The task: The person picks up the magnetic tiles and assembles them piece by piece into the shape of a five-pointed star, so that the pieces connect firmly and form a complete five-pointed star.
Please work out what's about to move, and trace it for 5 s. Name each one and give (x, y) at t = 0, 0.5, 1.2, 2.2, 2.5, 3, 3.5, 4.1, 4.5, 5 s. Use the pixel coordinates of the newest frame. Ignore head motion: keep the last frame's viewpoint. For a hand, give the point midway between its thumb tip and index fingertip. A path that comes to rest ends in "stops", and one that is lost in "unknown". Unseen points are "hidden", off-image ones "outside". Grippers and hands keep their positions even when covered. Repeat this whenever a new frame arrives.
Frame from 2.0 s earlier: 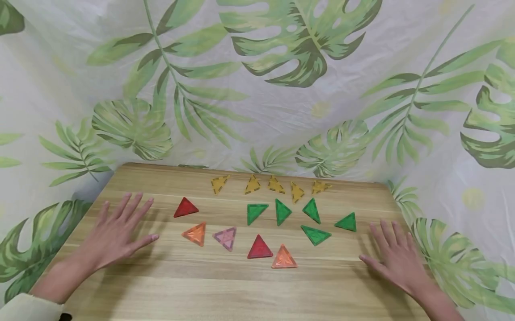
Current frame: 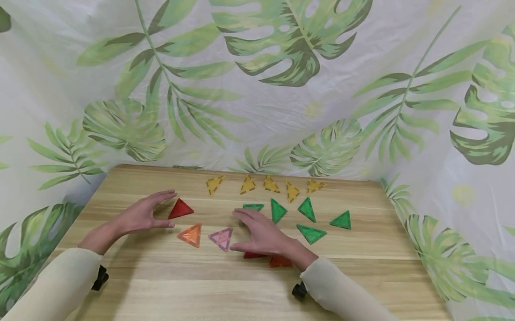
red triangular magnetic tile: (180, 210) (180, 210) (181, 209) (178, 214) (179, 217) (181, 221) stops
orange triangular magnetic tile: (192, 235) (192, 235) (191, 235) (198, 224) (203, 216) (200, 213) (196, 215) stops
left hand: (168, 208) (170, 209) (172, 209) (169, 212) (170, 215) (171, 219) (172, 219) (180, 218) stops
right hand: (223, 228) (199, 230) (188, 235) (195, 221) (199, 214) (195, 214) (193, 216) (201, 219) (210, 231) (215, 241)

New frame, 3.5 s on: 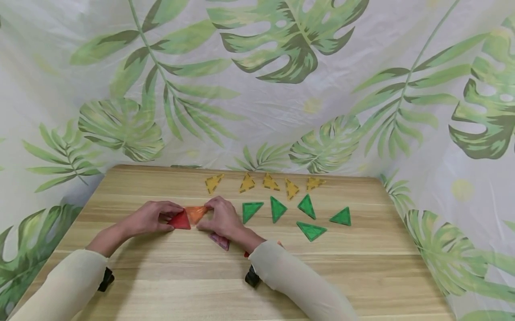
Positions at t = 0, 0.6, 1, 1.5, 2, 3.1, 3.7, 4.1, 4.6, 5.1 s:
red triangular magnetic tile: (182, 221) (182, 220) (182, 220) (182, 220) (182, 220) (183, 224) (184, 227) (185, 230) (187, 239) (188, 240)
orange triangular magnetic tile: (196, 214) (196, 215) (196, 215) (197, 216) (196, 217) (197, 219) (197, 221) (198, 223) (198, 228) (198, 230)
pink triangular magnetic tile: (222, 241) (222, 241) (222, 241) (221, 239) (222, 238) (210, 232) (208, 228) (211, 227) stops
red triangular magnetic tile: (247, 254) (247, 254) (247, 254) (247, 254) (247, 254) (247, 254) (247, 254) (247, 254) (247, 254) (252, 243)
left hand: (171, 219) (180, 218) (180, 218) (180, 219) (180, 219) (182, 223) (183, 225) (183, 229) (181, 232) (189, 230)
right hand: (193, 215) (201, 218) (210, 231) (215, 240) (216, 239) (205, 230) (206, 226) (224, 232) (243, 244) (249, 245)

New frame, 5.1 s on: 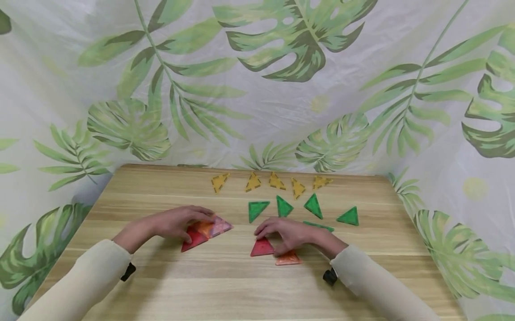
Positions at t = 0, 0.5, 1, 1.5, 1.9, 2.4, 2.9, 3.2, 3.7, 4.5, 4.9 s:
red triangular magnetic tile: (195, 239) (195, 241) (194, 245) (194, 247) (196, 247) (198, 249) stops
pink triangular magnetic tile: (220, 226) (219, 226) (214, 225) (210, 224) stops
red triangular magnetic tile: (262, 247) (259, 246) (247, 237) (237, 231) (230, 224) (227, 224) (221, 225) stops
right hand: (255, 245) (253, 246) (241, 238) (229, 232) (220, 226) (218, 226) (215, 229) (218, 227) (236, 231) (277, 256) (280, 256)

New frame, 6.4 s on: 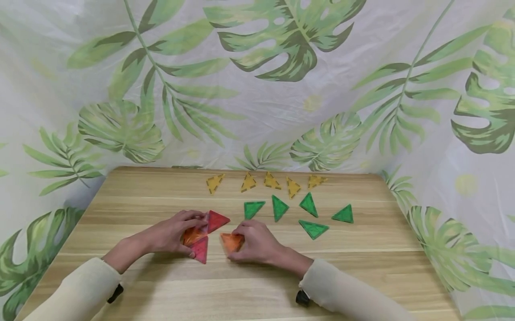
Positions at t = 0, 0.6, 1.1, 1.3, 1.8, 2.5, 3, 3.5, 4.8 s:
red triangular magnetic tile: (200, 249) (200, 249) (201, 249) (201, 249) (199, 249) (181, 247) (158, 248) (141, 249) (135, 252)
orange triangular magnetic tile: (192, 236) (192, 237) (192, 237) (192, 237) (191, 237) (173, 236) (152, 236) (136, 236) hidden
pink triangular magnetic tile: (203, 223) (203, 223) (203, 223) (203, 223) (202, 223) (185, 223) (163, 222) (148, 223) hidden
red triangular magnetic tile: (216, 221) (216, 221) (215, 221) (214, 221) (212, 221) (196, 220) (175, 220) (161, 221) (158, 218)
orange triangular magnetic tile: (233, 243) (218, 246) (215, 247) (214, 247) (212, 247) (194, 245) (172, 246) (156, 247) (161, 248)
left hand: (194, 237) (194, 237) (193, 236) (193, 235) (191, 235) (174, 235) (150, 236) (135, 239) (170, 218)
right hand: (221, 245) (208, 248) (207, 242) (209, 235) (208, 235) (191, 234) (171, 235) (157, 237) (218, 226)

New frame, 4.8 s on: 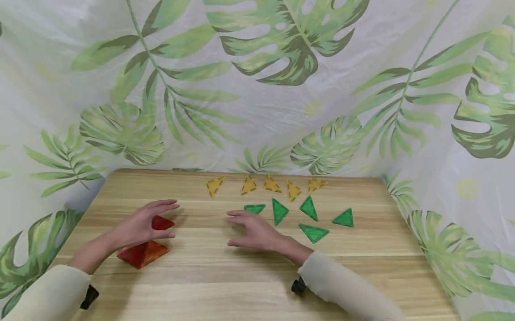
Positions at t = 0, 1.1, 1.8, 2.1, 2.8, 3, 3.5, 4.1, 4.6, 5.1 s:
yellow triangular magnetic tile: (214, 185) (214, 185) (215, 186) (214, 186) (212, 188) (211, 190) (205, 206) (201, 223) (201, 228) (201, 229)
green triangular magnetic tile: (279, 211) (279, 211) (279, 212) (278, 212) (277, 212) (275, 211) (256, 215) (231, 225) (223, 228) (222, 230)
left hand: (170, 220) (202, 189) (205, 188) (205, 188) (203, 191) (202, 194) (197, 208) (191, 227) (191, 231) (194, 234)
right hand: (218, 229) (266, 214) (266, 215) (266, 215) (265, 215) (263, 214) (244, 220) (218, 229) (209, 232) (209, 232)

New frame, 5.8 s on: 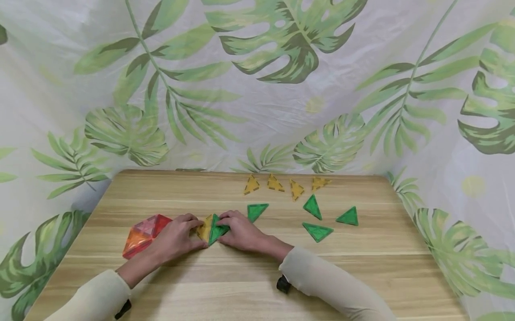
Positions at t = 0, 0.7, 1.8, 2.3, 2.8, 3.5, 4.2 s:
green triangular magnetic tile: (256, 210) (256, 210) (254, 212) (254, 213) (253, 213) (243, 210) (237, 211)
green triangular magnetic tile: (318, 233) (318, 233) (315, 231) (315, 232) (315, 231) (298, 227) (270, 219)
left hand: (197, 233) (223, 218) (244, 215) (246, 215) (246, 217) (236, 214) (231, 215)
right hand: (209, 230) (246, 220) (306, 232) (309, 234) (310, 233) (294, 227) (266, 217)

